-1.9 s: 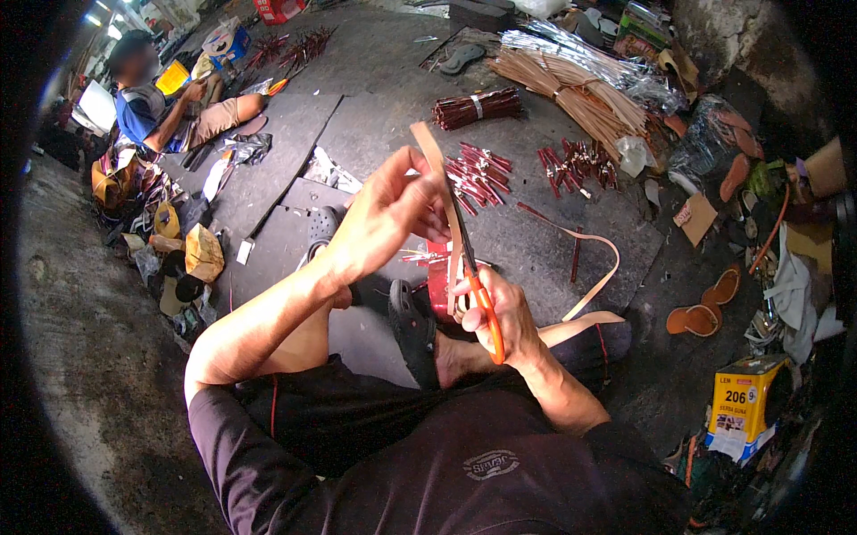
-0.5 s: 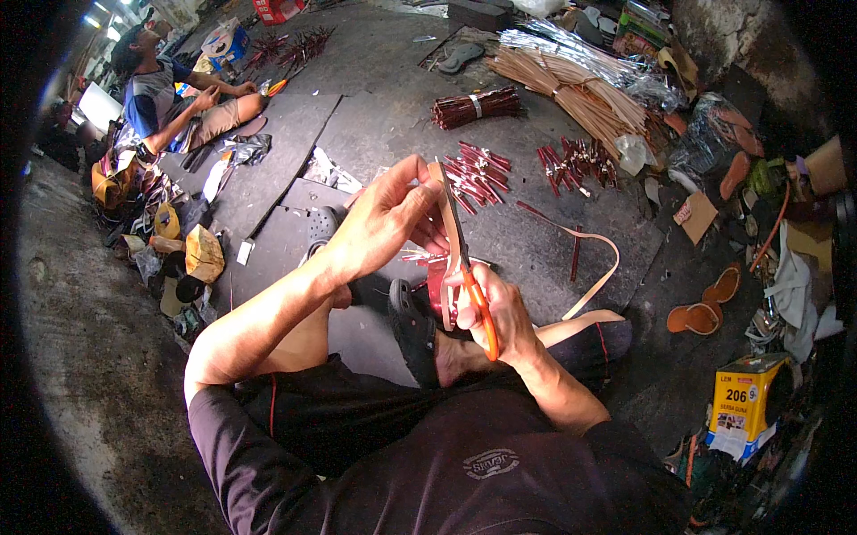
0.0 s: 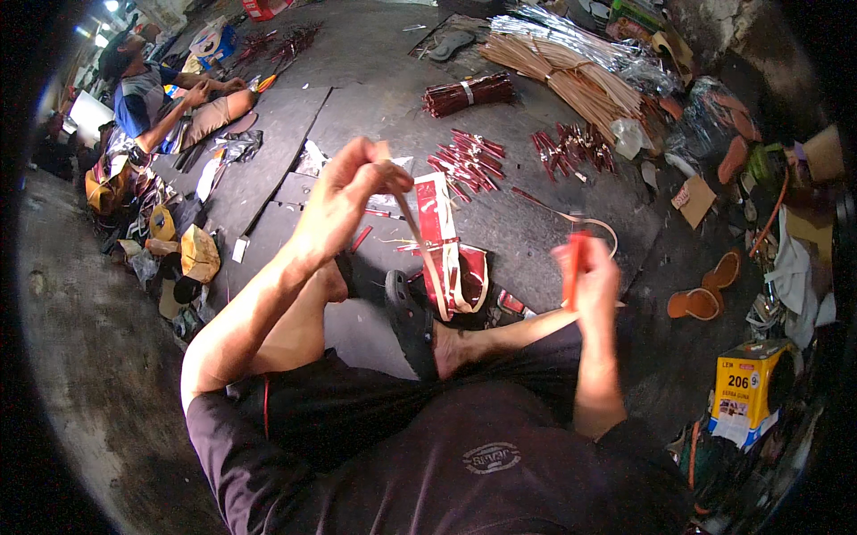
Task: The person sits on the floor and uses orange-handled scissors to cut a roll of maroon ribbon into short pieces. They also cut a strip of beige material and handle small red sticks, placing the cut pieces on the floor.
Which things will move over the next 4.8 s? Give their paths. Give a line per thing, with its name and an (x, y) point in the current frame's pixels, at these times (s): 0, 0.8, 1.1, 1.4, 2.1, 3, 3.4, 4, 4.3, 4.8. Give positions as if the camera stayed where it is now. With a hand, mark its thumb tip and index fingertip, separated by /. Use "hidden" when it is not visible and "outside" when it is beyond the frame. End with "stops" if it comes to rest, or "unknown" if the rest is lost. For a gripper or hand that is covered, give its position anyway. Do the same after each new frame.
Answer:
orange-handled scissors: (576, 261) (639, 327) stops
maroon strap with beige backing: (416, 231) (359, 197) (388, 215) (405, 231) (526, 236) (452, 159) (446, 174) (444, 192) stops
thin beige offcut strand: hidden (462, 210) (483, 218) (539, 224) (687, 248) stops
left hand: (385, 160)/(391, 171) (375, 179)/(378, 179) (403, 205)/(403, 208) (430, 212)/(427, 216) (525, 227)/(534, 233) (432, 140)/(430, 141) (419, 160)/(443, 161) (429, 190)/(446, 181) (434, 191)/(451, 182) (438, 190)/(453, 188)
right hand: (579, 246)/(574, 241) (477, 218)/(487, 203) (505, 230)/(513, 228) (636, 247)/(647, 225) (548, 230)/(546, 219) (514, 203)/(506, 206) (487, 195)/(483, 198) (463, 207)/(472, 192) (459, 216)/(468, 199) (461, 216)/(466, 201)

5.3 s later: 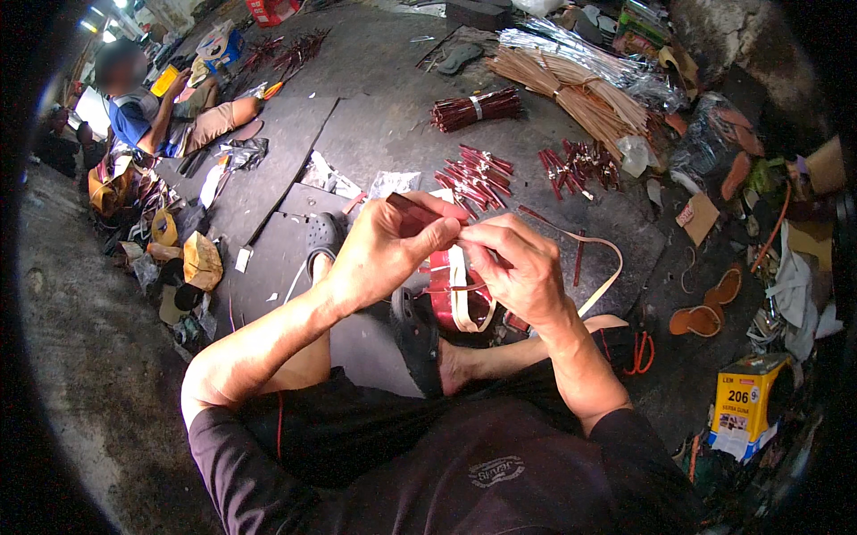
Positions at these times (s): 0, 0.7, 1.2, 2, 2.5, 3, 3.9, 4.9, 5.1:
maroon strap with beige backing: (455, 227) (459, 225) (455, 213) (452, 216) (445, 209) (451, 213) (452, 226) stops
left hand: (455, 225)/(459, 217) (455, 230)/(464, 207) (449, 216)/(443, 202) (447, 220)/(444, 207) (416, 190)/(432, 195) (432, 202)/(450, 203) (444, 227)/(451, 211) (444, 226)/(454, 215) (449, 234)/(454, 219)
right hand: (471, 245)/(472, 230) (465, 239)/(469, 222) (465, 227)/(468, 220) (453, 229)/(461, 218) (518, 226)/(517, 229) (483, 223)/(482, 222) (469, 245)/(481, 221) stops

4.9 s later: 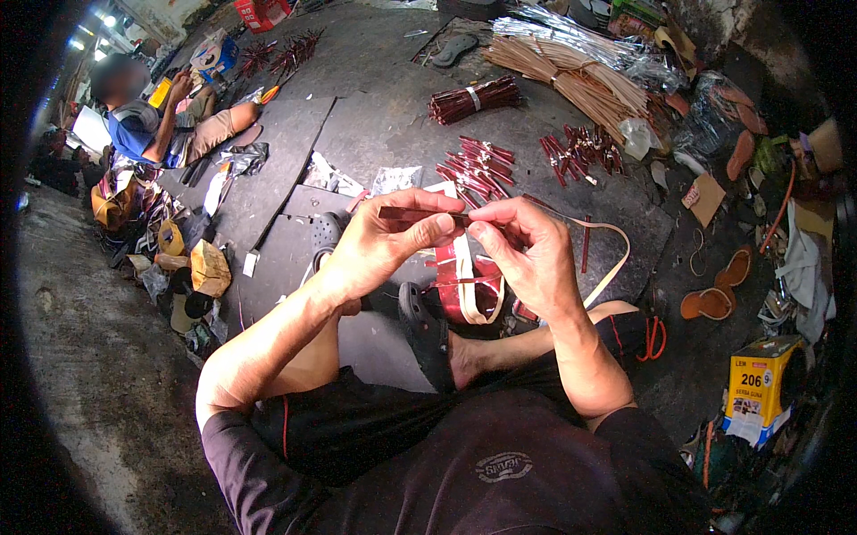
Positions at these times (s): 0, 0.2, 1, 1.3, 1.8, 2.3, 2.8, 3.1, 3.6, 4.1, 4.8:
maroon strap with beige backing: (455, 219) (458, 222) (459, 220) (457, 227) (455, 233) (455, 233) (457, 238) (460, 239) (473, 235) (473, 230) (449, 210)
left hand: (445, 219)/(455, 207) (450, 227)/(455, 211) (449, 228)/(454, 213) (451, 233)/(455, 217) (444, 231)/(450, 226) (444, 232)/(451, 224) (448, 240)/(453, 230) (451, 243)/(460, 230) (448, 242)/(464, 229) (445, 239)/(458, 225) (438, 202)/(449, 205)
right hand: (477, 232)/(479, 219) (475, 234)/(480, 217) (467, 232)/(477, 210) (465, 236)/(471, 224) (471, 238)/(462, 236) (471, 238)/(465, 236) (471, 250)/(475, 241) (473, 249)/(486, 235) (473, 240)/(494, 226) (469, 237)/(494, 235) (483, 233)/(492, 219)

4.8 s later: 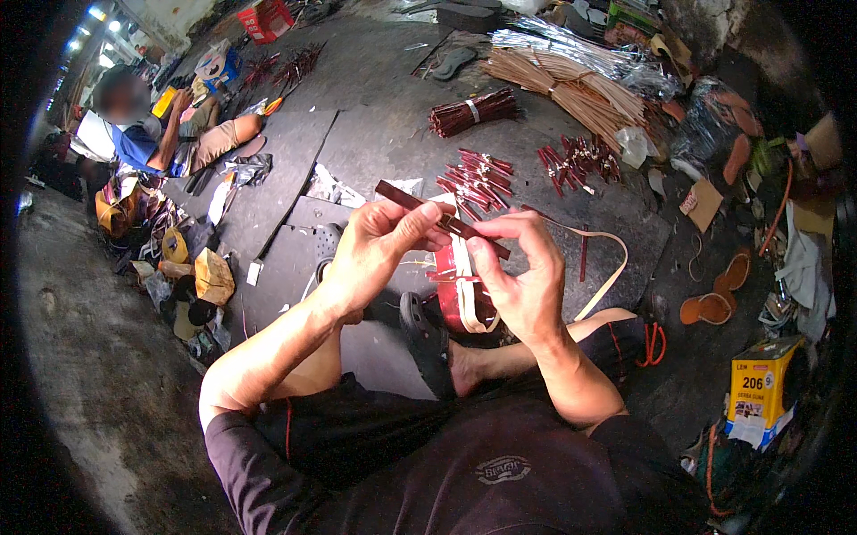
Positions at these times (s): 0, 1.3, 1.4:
maroon strap with beige backing: (446, 221) (451, 246) (451, 246)
left hand: (436, 213)/(446, 215) (441, 225)/(456, 233) (441, 226)/(457, 234)
right hand: (479, 242)/(487, 228) (470, 271)/(477, 255) (469, 272)/(477, 257)

